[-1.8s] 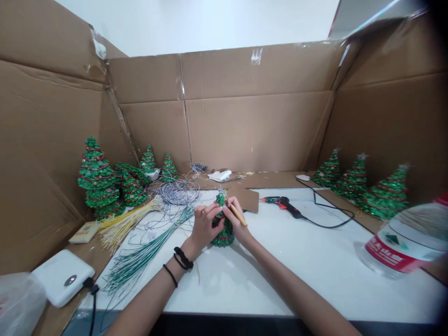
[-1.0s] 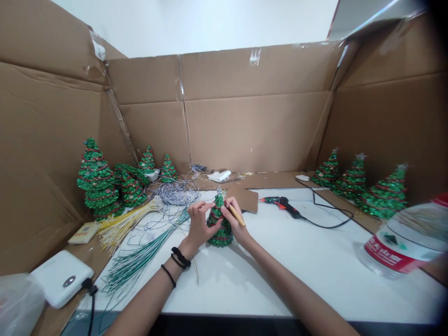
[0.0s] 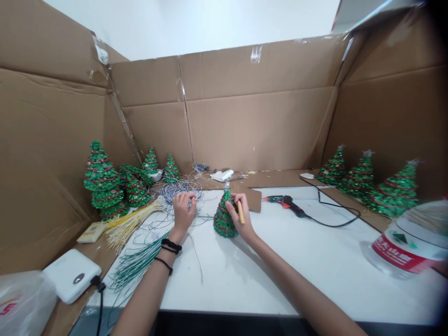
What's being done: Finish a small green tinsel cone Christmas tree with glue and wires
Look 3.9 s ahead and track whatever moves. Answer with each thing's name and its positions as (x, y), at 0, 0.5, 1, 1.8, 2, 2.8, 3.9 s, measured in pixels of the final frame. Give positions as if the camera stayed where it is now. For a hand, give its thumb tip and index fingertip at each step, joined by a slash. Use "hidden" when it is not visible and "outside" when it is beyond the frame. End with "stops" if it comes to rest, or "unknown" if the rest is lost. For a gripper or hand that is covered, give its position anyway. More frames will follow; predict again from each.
wooden-handled awl: (241, 212) (241, 215) (218, 253) (220, 257) (239, 240) (315, 197) (278, 212)
large bundle of yellow wires: (132, 222) (132, 222) (128, 223) (112, 196) (106, 196) hidden hidden
left hand: (194, 199)/(196, 199) (191, 217)/(190, 209) (149, 214)/(152, 205) (123, 198)/(100, 195) (123, 195)/(96, 195) (255, 180)/(238, 194) (249, 183)/(236, 170)
right hand: (227, 202)/(236, 203) (233, 202)/(240, 205) (210, 238)/(201, 239) (230, 256)/(229, 262) (242, 244)/(239, 244) (267, 159)/(258, 159) (237, 177)/(240, 179)

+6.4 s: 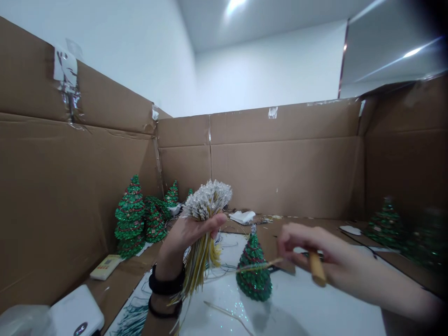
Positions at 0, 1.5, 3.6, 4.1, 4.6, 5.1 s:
wooden-handled awl: (316, 266) hidden outside (313, 238) (297, 232) (425, 237)
large bundle of yellow wires: (204, 229) (230, 235) (241, 239) (239, 239) (238, 238) (243, 241)
small bunch of yellow wires: (258, 266) hidden (424, 296) (319, 288) (324, 295) (326, 259)
left hand: (225, 216)/(210, 236) (262, 228)/(251, 215) (271, 234)/(263, 215) (273, 232)/(265, 213) (272, 231)/(261, 215) (276, 240)/(268, 221)

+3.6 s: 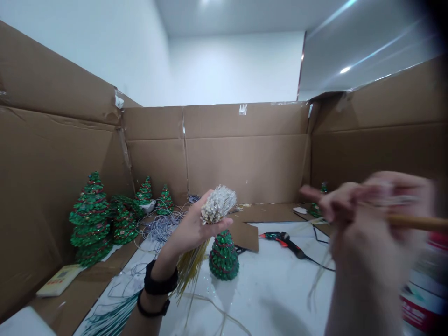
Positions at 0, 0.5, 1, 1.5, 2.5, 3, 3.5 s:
wooden-handled awl: (413, 222) (262, 220) (251, 216) (329, 210) (316, 217) (281, 219) (254, 220)
small bunch of yellow wires: (328, 252) (264, 260) (267, 266) (270, 236) (281, 234) (265, 238) (251, 241)
left hand: (232, 221)/(227, 204) (233, 219)/(229, 203) (232, 218)/(225, 205) (235, 226)/(231, 210) (239, 235)/(238, 214) (229, 225)/(226, 214) (237, 224)/(233, 208)
right hand: (376, 184)/(366, 187) (234, 206)/(229, 205) (221, 214)/(222, 214) (288, 184)/(284, 188) (280, 192)/(267, 212) unknown

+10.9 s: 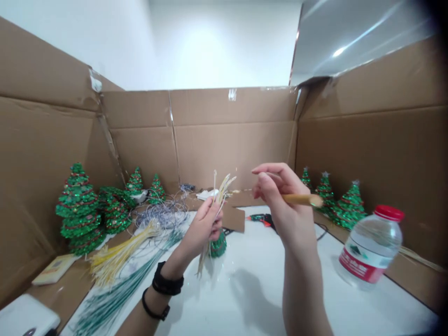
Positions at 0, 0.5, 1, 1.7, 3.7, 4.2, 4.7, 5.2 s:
wooden-handled awl: (300, 200) (263, 184) (264, 184) (286, 213) (210, 221) (229, 228) (248, 228) (252, 213)
small bunch of yellow wires: (215, 211) (230, 190) (228, 185) (232, 188) (192, 207) (202, 220) (217, 283) (217, 283)
left hand: (224, 202)/(225, 205) (235, 188)/(235, 195) (228, 188)/(228, 199) (227, 195)/(218, 208) (152, 169)/(158, 193) unknown
right hand: (260, 173)/(251, 175) (234, 181)/(238, 186) (239, 173)/(240, 179) (251, 174)/(250, 155) (191, 215)/(191, 216) (225, 228)/(226, 234) (210, 215)/(202, 194) (216, 199)/(225, 202)

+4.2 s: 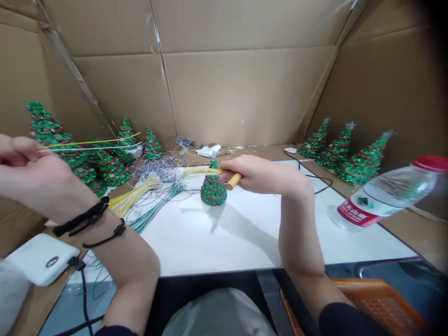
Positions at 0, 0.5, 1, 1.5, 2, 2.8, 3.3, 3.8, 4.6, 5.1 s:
wooden-handled awl: (234, 180) (272, 174) (285, 151) (297, 162) (290, 154) (315, 125) (341, 122) (323, 122) (331, 121) (294, 142)
small bunch of yellow wires: (203, 172) (220, 232) stops
yellow wire strand: hidden hidden (227, 136) (214, 157) (224, 139) (237, 116) (263, 144) (265, 149) (238, 119) (215, 120)
right hand: (229, 180)/(231, 186) (215, 159)/(202, 131) (228, 131)/(238, 140) (228, 131)/(231, 141) (232, 121)/(232, 136) (262, 96)/(253, 100) (287, 88)/(271, 90) (271, 98)/(257, 95) (278, 90)/(264, 80) (267, 114)/(259, 67)

